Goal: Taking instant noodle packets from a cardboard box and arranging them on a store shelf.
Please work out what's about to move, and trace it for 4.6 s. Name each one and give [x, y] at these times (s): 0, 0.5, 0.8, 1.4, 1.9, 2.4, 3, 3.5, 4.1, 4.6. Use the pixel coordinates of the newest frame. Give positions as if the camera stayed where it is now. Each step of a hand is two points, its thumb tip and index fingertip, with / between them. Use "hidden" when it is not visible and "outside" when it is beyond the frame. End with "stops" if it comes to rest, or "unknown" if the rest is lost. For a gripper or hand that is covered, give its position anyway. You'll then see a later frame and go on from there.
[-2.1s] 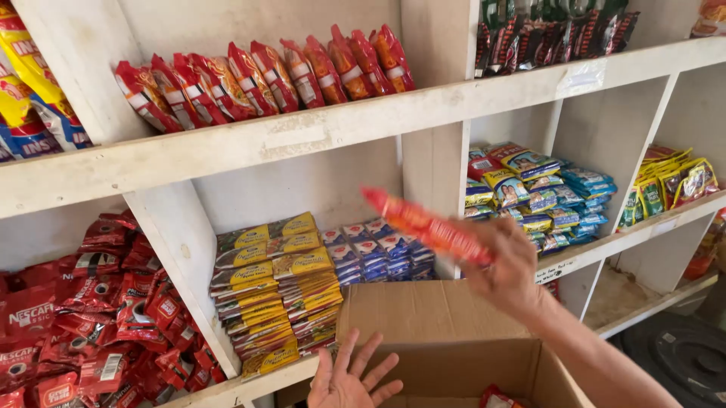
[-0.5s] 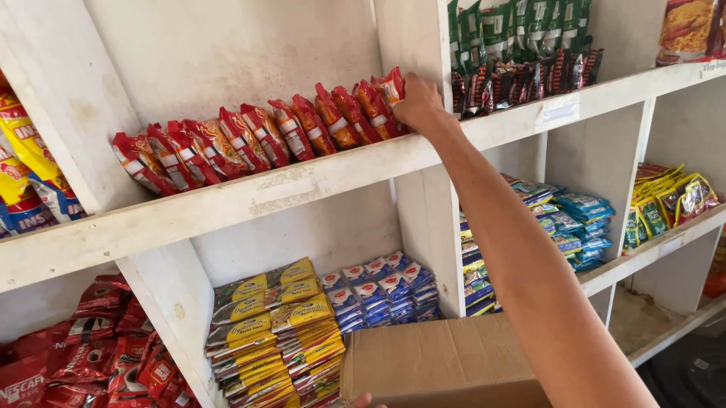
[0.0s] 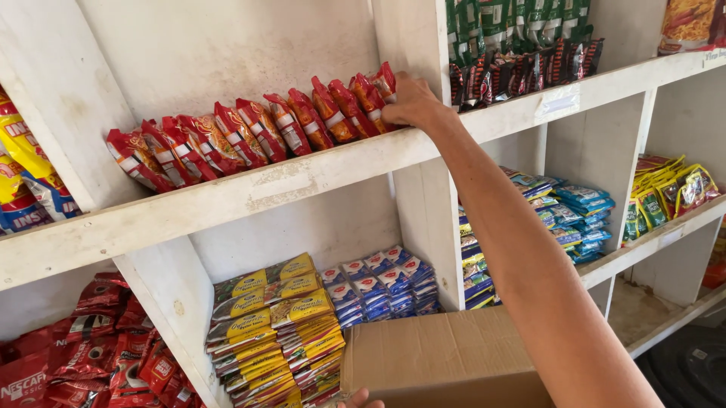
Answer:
red and orange instant noodle packet: outside outside outside outside outside outside outside outside outside [409, 402]
right hand: [396, 115]/[398, 87] [378, 113]/[404, 85] [411, 102]/[414, 77] [468, 345]/[467, 343] outside outside outside [453, 401]/[451, 391] outside/[434, 397] [458, 379]/[453, 381]

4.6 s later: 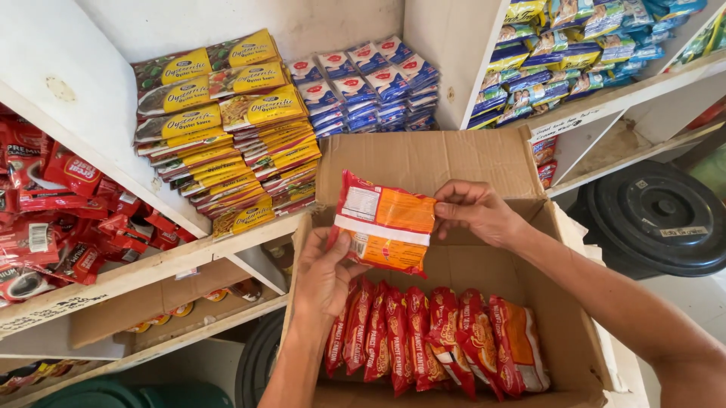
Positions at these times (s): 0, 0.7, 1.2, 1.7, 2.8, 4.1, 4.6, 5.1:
red and orange instant noodle packet: [385, 227] [379, 221] [381, 222] [380, 219] [385, 221] [381, 227] [406, 248] [409, 241]
left hand: [343, 236]/[341, 236] [339, 237]/[339, 233] [335, 235]/[337, 233] [328, 233]/[332, 228] [330, 231]/[334, 232] [384, 255]/[376, 222] [402, 269]/[400, 241] [391, 258]/[379, 223]
right hand: [440, 208]/[433, 208] [435, 203]/[431, 213] [443, 206]/[441, 213] [430, 224]/[424, 233] [440, 236]/[398, 215] [421, 235]/[406, 213] [438, 195]/[429, 199] [429, 230]/[412, 218]

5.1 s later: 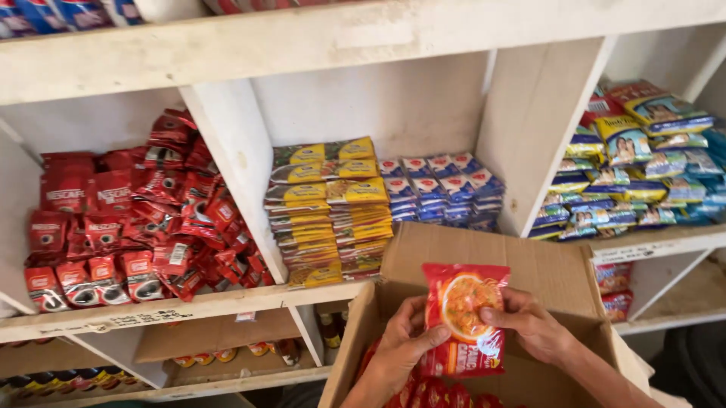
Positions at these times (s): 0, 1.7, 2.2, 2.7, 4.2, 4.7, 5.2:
red and orange instant noodle packet: [465, 318] outside outside outside outside outside outside
left hand: [447, 329]/[439, 296] outside outside outside outside outside outside

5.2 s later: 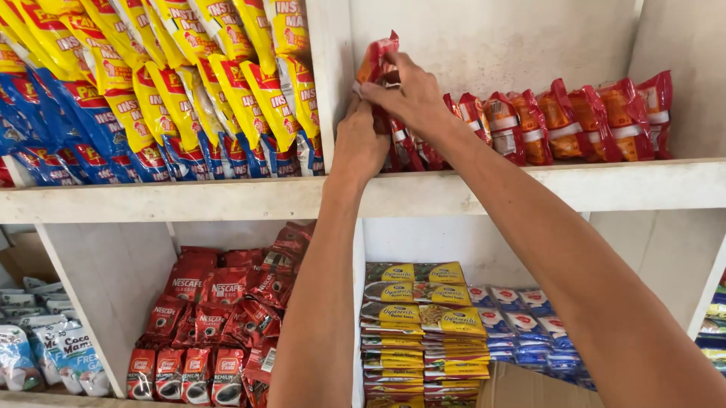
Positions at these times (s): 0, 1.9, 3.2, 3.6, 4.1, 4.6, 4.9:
red and orange instant noodle packet: [378, 68] [355, 71] hidden hidden hidden hidden hidden
left hand: [380, 124]/[375, 91] [370, 125]/[354, 89] [375, 114]/[374, 81] [423, 249]/[423, 224] outside outside outside
right hand: [362, 88]/[391, 54] [363, 82]/[353, 71] [496, 134]/[497, 103] [611, 361]/[597, 331] outside outside outside

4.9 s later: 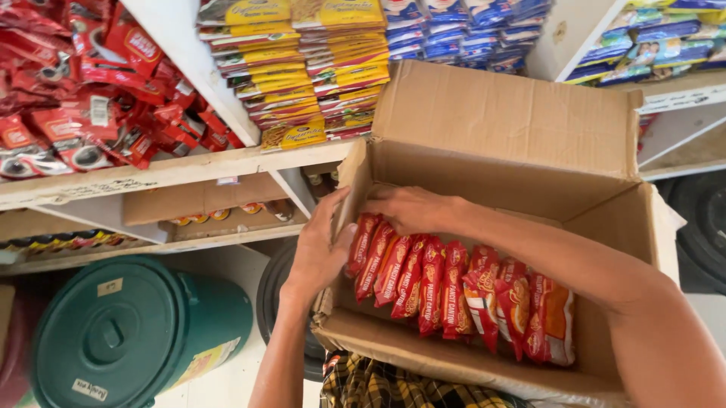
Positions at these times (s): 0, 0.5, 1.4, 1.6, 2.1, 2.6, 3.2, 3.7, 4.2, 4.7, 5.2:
red and orange instant noodle packet: [362, 244] [364, 241] [377, 197] [399, 205] [399, 194] [394, 189] [380, 179] [372, 177] [375, 183] [351, 186] [336, 135]
left hand: [351, 226]/[343, 189] [349, 227]/[351, 189] [393, 225]/[353, 160] [386, 218]/[367, 164] [387, 217]/[381, 175] [377, 211]/[366, 171] [359, 193]/[357, 164] [337, 177]/[356, 161] [331, 178]/[363, 163] [304, 183]/[316, 140] [283, 172]/[276, 145]
right hand: [397, 222]/[359, 210] [389, 224]/[368, 214] [393, 181]/[384, 168] [401, 177]/[389, 160] [414, 136]/[399, 120] [434, 117]/[438, 114] [461, 110]/[459, 108] [420, 206]/[398, 183] [420, 215]/[392, 187] [406, 223]/[392, 183] [413, 164]/[422, 134]

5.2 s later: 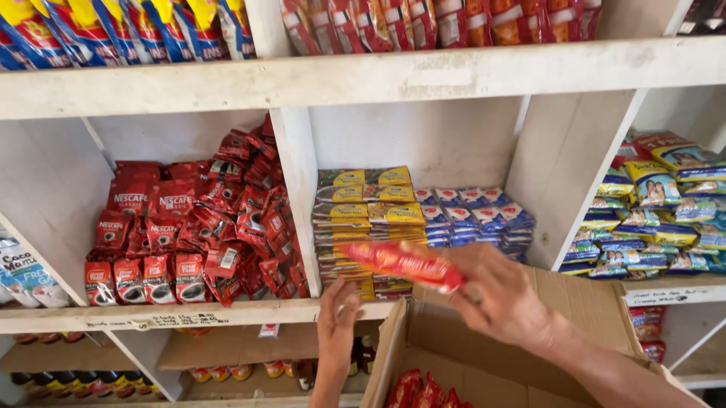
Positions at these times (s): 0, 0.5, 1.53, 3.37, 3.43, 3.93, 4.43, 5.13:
red and orange instant noodle packet: [403, 265] [401, 171] [423, 85] outside outside outside hidden hidden
left hand: [347, 297]/[344, 278] [354, 319]/[339, 290] [348, 325]/[339, 291] [346, 292]/[342, 284] [346, 288]/[342, 280] [345, 300]/[340, 290] [340, 325]/[333, 289] [351, 313]/[346, 278]
right hand: [449, 289]/[456, 268] [452, 180]/[444, 153] [470, 114]/[480, 76] outside outside outside [355, 29]/[355, 28] [438, 303]/[443, 300]

